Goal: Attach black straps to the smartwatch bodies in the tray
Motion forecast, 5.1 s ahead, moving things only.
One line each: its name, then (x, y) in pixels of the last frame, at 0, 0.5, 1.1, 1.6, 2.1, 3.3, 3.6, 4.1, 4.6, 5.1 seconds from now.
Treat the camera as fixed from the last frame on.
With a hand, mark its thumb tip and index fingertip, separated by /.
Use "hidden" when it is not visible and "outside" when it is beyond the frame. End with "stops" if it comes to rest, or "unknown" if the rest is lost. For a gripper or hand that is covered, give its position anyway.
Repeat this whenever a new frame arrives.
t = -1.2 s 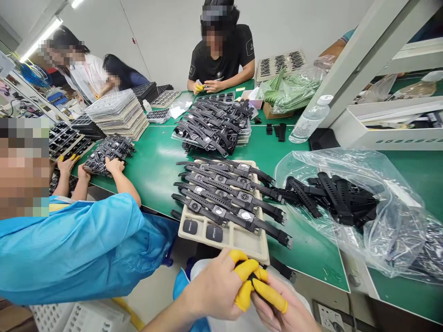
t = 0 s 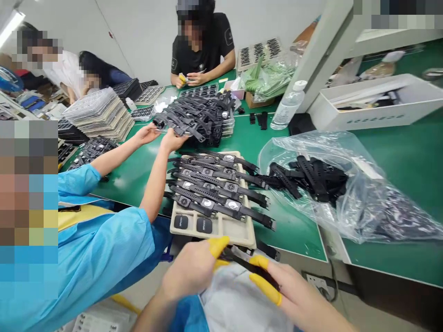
black smartwatch: (237, 253) (236, 233) (234, 225) stops
black smartwatch: (204, 224) hidden hidden hidden (204, 229) (239, 256) (235, 257) stops
black watch strap: (264, 275) (260, 244) (261, 241) stops
pair of black watch straps: hidden hidden hidden (299, 184) hidden (256, 275) (255, 275) (254, 279) (252, 281) (249, 282)
left hand: (223, 262)/(231, 245) (201, 217)/(216, 220) (198, 225)/(202, 228) (206, 223)/(204, 228) (205, 233)/(210, 226) (235, 269)/(249, 245) (232, 268)/(247, 251) (232, 270)/(245, 252) (229, 269)/(245, 251) (229, 267)/(245, 255)
right hand: (251, 278)/(248, 278) (275, 245)/(264, 240) (301, 206)/(297, 201) (300, 190)/(297, 190) unknown

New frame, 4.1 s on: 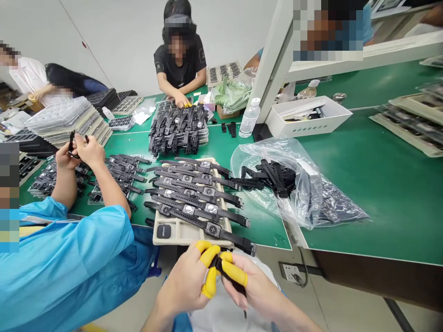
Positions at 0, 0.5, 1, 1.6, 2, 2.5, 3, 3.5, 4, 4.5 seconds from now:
black smartwatch: (215, 262) (213, 262) (213, 262) (159, 241) (210, 257) (210, 257) (212, 259) (205, 258) (198, 257) (188, 246)
pair of black watch straps: (233, 279) (231, 281) (229, 283) (202, 268) (216, 272) (213, 271) (213, 266) (216, 266) (220, 267) (210, 257)
left hand: (213, 274)/(224, 254) (211, 274)/(223, 253) (211, 272)/(224, 257) (169, 243)/(167, 238) (201, 265)/(217, 245) (201, 265)/(216, 245) (204, 262)/(217, 243) (209, 269)/(219, 246) (181, 255)/(192, 239) (163, 239)/(173, 242)
right hand: (222, 259)/(219, 274) (221, 263)/(215, 275) (219, 264)/(214, 275) (212, 280)/(219, 289) (212, 266)/(216, 278) (213, 261)/(215, 270) (214, 258)/(216, 266) (211, 258)/(213, 265) (213, 274)/(211, 271) (217, 266)/(217, 271)

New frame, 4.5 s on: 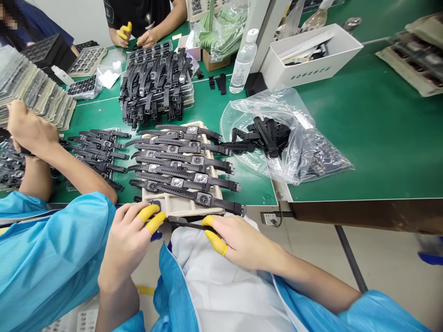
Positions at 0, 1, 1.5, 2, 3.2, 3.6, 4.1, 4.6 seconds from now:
black smartwatch: (178, 220) (180, 202) stops
black smartwatch: (155, 206) hidden hidden (177, 218) (198, 232) (193, 236) (144, 225) (199, 235)
pair of black watch straps: (201, 227) (204, 209) stops
pair of black watch straps: hidden hidden (260, 144) (256, 213) (217, 241) (206, 233) (206, 239) (207, 242)
left hand: (150, 220)/(162, 221) (146, 208)/(151, 204) (146, 213)/(149, 217) (176, 219)/(178, 207) (196, 239)/(205, 218) (197, 237)/(196, 229) (154, 223)/(151, 213) (190, 236)/(205, 221)
right hand: (208, 234)/(208, 237) (243, 167)/(241, 161) (257, 147)/(256, 146) (257, 203)/(244, 211) (204, 231)/(205, 240) (205, 234)/(201, 237) (202, 246)/(207, 243) (200, 245)/(203, 246)

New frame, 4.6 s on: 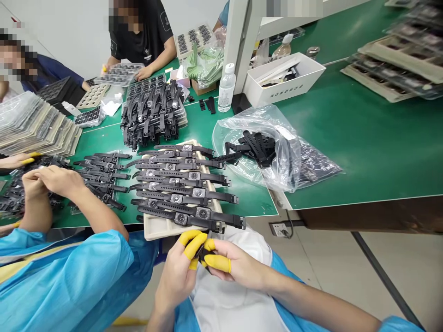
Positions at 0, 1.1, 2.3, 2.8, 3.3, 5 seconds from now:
black smartwatch: (203, 213) (203, 213) (203, 213) (203, 213) (203, 213) (239, 209)
black smartwatch: (181, 219) (181, 219) (181, 219) (181, 219) (181, 219) (234, 243)
black smartwatch: (201, 252) (200, 253) (154, 228) (150, 226) (150, 226) (189, 226)
beige tray of smartwatches: (180, 187) (180, 187) (180, 187) (180, 192) (176, 194) (244, 193)
pair of black watch straps: (209, 259) (208, 260) (176, 228) (178, 228) (178, 228) (222, 247)
left hand: (192, 254)/(205, 236) (200, 262)/(206, 235) (136, 223)/(142, 224) (149, 236)/(150, 233) (146, 243)/(139, 216) (193, 238)/(196, 209)
right hand: (201, 262)/(206, 265) (203, 249)/(205, 256) (191, 231)/(188, 234) (222, 248)/(209, 248) (206, 286)/(208, 290) (44, 185)/(45, 183)

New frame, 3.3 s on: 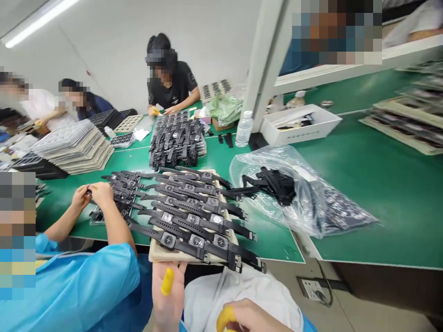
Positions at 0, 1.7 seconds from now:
black smartwatch: (221, 243) (260, 245)
black smartwatch: (197, 242) (254, 282)
black smartwatch: (168, 240) (208, 252)
beige tray of smartwatches: (195, 218) (265, 229)
pair of black watch straps: (192, 251) (240, 285)
left hand: (164, 262)/(157, 234) (213, 266)/(214, 236)
right hand: outside (84, 191)/(85, 189)

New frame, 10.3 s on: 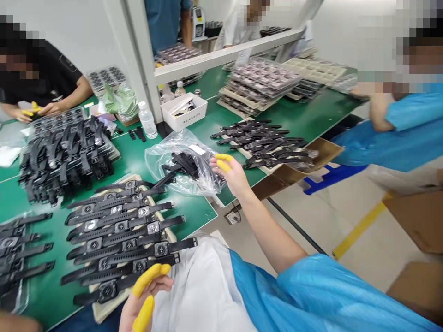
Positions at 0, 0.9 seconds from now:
left hand: (145, 292)/(156, 270) (142, 294)/(131, 282)
right hand: (216, 160)/(216, 157) (168, 177)/(164, 177)

